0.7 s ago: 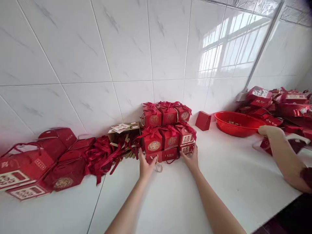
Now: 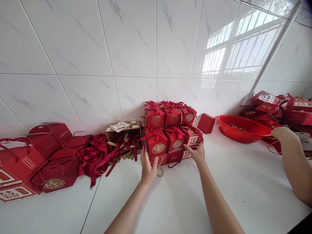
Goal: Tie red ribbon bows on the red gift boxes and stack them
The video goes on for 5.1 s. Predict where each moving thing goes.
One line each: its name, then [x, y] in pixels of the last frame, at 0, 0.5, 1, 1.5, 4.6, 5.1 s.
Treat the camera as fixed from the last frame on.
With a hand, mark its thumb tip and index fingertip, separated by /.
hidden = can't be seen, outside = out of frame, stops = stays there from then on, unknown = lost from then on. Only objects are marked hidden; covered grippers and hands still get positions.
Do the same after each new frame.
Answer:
red gift box with cord handles: [58, 175] [58, 175] [58, 175] [58, 175] outside outside
left hand: [156, 157]/[147, 147] [148, 153]/[145, 146] [148, 155]/[144, 148] [150, 155]/[148, 151] outside outside
right hand: [185, 144]/[196, 136] [182, 145]/[195, 137] [182, 145]/[194, 137] [178, 145]/[192, 139] outside outside

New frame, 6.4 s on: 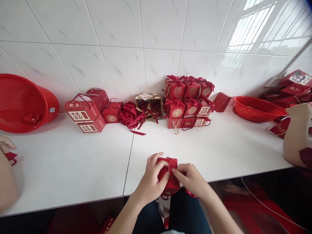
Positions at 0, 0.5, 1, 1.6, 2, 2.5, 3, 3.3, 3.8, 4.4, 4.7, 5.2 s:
red gift box with cord handles: [168, 175] [166, 176] [166, 176] [162, 178] [162, 177] [162, 178] [163, 178] [168, 175] [166, 175] [166, 176] [167, 175] [168, 172]
red satin ribbon: [188, 190] [185, 193] [211, 189] [173, 197] [174, 201] [174, 200] [175, 195] [143, 170] [169, 172] [169, 170] [168, 170] [169, 166]
left hand: [167, 172]/[171, 170] [163, 165]/[167, 165] [156, 176]/[156, 170] [148, 170]/[146, 168] [147, 171]/[146, 169] [150, 174]/[148, 170] [153, 163]/[154, 173] [127, 168]/[123, 172] [157, 169]/[154, 166] [160, 169]/[155, 174] [159, 163]/[153, 173] [144, 168]/[143, 178]
right hand: [173, 170]/[184, 180] [173, 163]/[170, 157] [301, 205]/[267, 201] [160, 163]/[160, 171] [161, 165]/[163, 174] [159, 165]/[161, 174] [157, 165]/[157, 172] [184, 166]/[183, 168] [180, 171]/[183, 177] [177, 163]/[188, 169] [177, 168]/[187, 170] [192, 163]/[197, 178]

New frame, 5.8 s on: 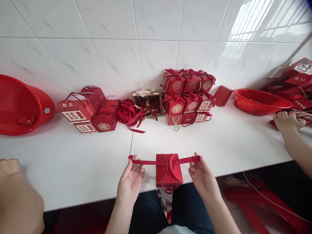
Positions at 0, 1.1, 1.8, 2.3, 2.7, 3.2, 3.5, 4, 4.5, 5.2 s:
red gift box with cord handles: [169, 170] [169, 170] [169, 170] [169, 170] [169, 170] [169, 170] [169, 170] [169, 170] [171, 171] [172, 176]
red satin ribbon: [169, 162] [172, 165] [171, 144] [163, 152] [163, 152] [170, 162] stops
left hand: [133, 161]/[136, 155] [153, 120]/[162, 120] [175, 141]/[157, 112] [160, 143]/[164, 132] [162, 144]/[167, 136] [128, 157]/[128, 148] [136, 167]/[135, 165] [163, 165]/[159, 162] [150, 177]/[152, 178] [165, 169]/[176, 168]
right hand: [200, 157]/[197, 154] [200, 133]/[190, 133] [174, 144]/[169, 149] [176, 150]/[167, 150] [175, 148]/[165, 148] [218, 156]/[213, 159] [211, 161]/[212, 156] [176, 159]/[181, 163] [190, 162]/[191, 168] [175, 171]/[175, 174]

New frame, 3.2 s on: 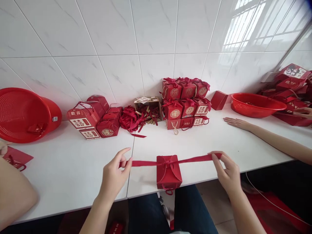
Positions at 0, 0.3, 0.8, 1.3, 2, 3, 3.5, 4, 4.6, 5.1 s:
red gift box with cord handles: [169, 172] [169, 172] [169, 171] [171, 171] [172, 176] [173, 176] [172, 171] [172, 169] [185, 93] [176, 98]
red satin ribbon: [169, 162] [169, 165] [168, 165] [169, 165] [168, 163] [171, 170] [172, 166] [172, 163] [185, 85] [175, 90]
left hand: [131, 159]/[131, 150] [138, 169]/[137, 167] [163, 166]/[159, 163] [151, 177]/[153, 179] [165, 169]/[175, 168] [164, 167]/[165, 172] [158, 158]/[157, 161] [157, 160]/[157, 164] [137, 173]/[132, 166] [115, 147]/[106, 142]
right hand: [214, 155]/[210, 159] [209, 161]/[210, 157] [175, 160]/[180, 164] [188, 163]/[189, 169] [174, 171]/[174, 173] [184, 167]/[185, 169] [188, 170]/[190, 174] [176, 189]/[188, 163] [174, 99]/[196, 82] [168, 135]/[178, 122]

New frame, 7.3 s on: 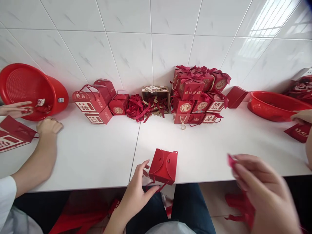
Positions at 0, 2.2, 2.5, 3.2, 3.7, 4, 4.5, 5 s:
red gift box with cord handles: [163, 166] [164, 169] [161, 171] [162, 172] [164, 173] [165, 171] stops
red satin ribbon: [240, 192] [177, 184] [166, 188] [168, 189] [172, 186] [164, 178] [168, 163] [171, 165]
left hand: [155, 184]/[148, 162] [149, 162]/[148, 161] [150, 164]/[149, 161] [152, 167]/[150, 163] [147, 158]/[153, 162] [147, 157]/[144, 162] [157, 158]/[155, 158] [156, 160]/[144, 169]
right hand: [233, 169]/[229, 161] [187, 160]/[184, 166] [159, 158]/[158, 163] [160, 159]/[159, 165] [158, 158]/[157, 163] [168, 152]/[167, 150] [177, 169]/[178, 173] [187, 159]/[191, 160]

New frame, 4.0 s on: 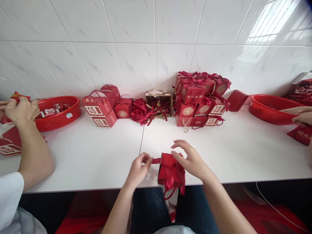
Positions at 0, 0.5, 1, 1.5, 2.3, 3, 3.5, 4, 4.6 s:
red satin ribbon: [170, 178] [173, 164] [176, 166] [176, 162] [177, 161] [180, 158] [177, 159] [179, 159] [181, 141]
left hand: [152, 158]/[149, 163] [162, 159]/[160, 159] [161, 161]/[150, 170] [154, 165]/[154, 163] [144, 159]/[147, 160] [154, 143]/[154, 144] [164, 132]/[166, 130] [160, 131]/[164, 129] [178, 144]/[169, 121]
right hand: [174, 153]/[172, 151] [182, 169]/[183, 173] [191, 160]/[195, 161] [203, 158]/[205, 163] [204, 160]/[201, 165] [213, 144]/[207, 141] [205, 133]/[195, 135] [209, 133]/[199, 133] [183, 145]/[178, 150]

